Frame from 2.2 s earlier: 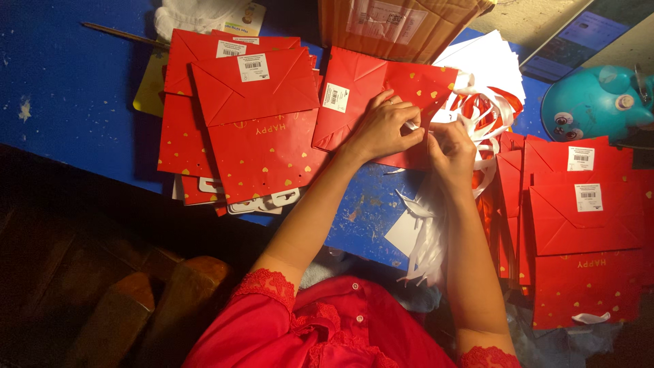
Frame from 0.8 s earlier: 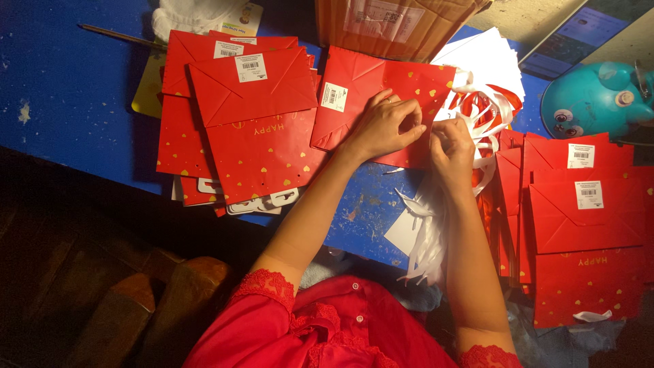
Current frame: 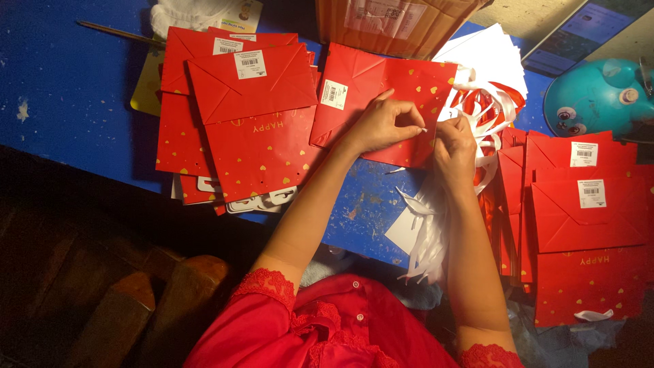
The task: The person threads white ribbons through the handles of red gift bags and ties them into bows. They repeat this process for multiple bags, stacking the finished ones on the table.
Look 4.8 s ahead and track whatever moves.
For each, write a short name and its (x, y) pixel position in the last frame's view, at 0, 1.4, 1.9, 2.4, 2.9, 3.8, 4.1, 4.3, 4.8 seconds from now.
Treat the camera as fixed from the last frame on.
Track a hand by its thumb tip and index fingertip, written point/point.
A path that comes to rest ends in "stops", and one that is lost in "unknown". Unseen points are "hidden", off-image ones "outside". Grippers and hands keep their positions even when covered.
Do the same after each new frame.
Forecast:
red gift bag with gold hearts: (383, 104) (379, 105) (379, 105) (379, 105) (374, 103) (400, 149) (378, 139) (343, 109) (341, 127)
white ribbon: (423, 130) (420, 135) (424, 130) (429, 125) (436, 110) (417, 130) (410, 136) (405, 141) (386, 140)
left hand: (420, 131)/(418, 128) (417, 139)/(413, 137) (419, 140)/(414, 137) (427, 139)/(413, 126) (410, 120)/(402, 111) (431, 221)/(424, 224) (398, 222)/(395, 226) (399, 168)/(395, 170) (382, 119)/(386, 109)
right hand: (439, 139)/(432, 127) (427, 147)/(420, 136) (429, 146)/(423, 135) (427, 139)/(425, 132) (456, 120)/(457, 101) (434, 139)/(441, 128) (438, 140)/(432, 132) (420, 128)/(412, 124) (408, 125)/(400, 121)

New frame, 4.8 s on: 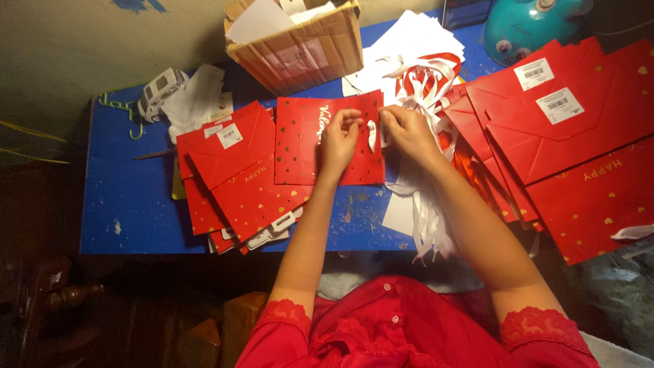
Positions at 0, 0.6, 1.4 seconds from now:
left hand: (360, 118)/(361, 109) (385, 121)/(376, 122) (376, 122)/(372, 127)
right hand: (382, 112)/(377, 112) (394, 115)/(386, 110) (375, 137)/(378, 104)

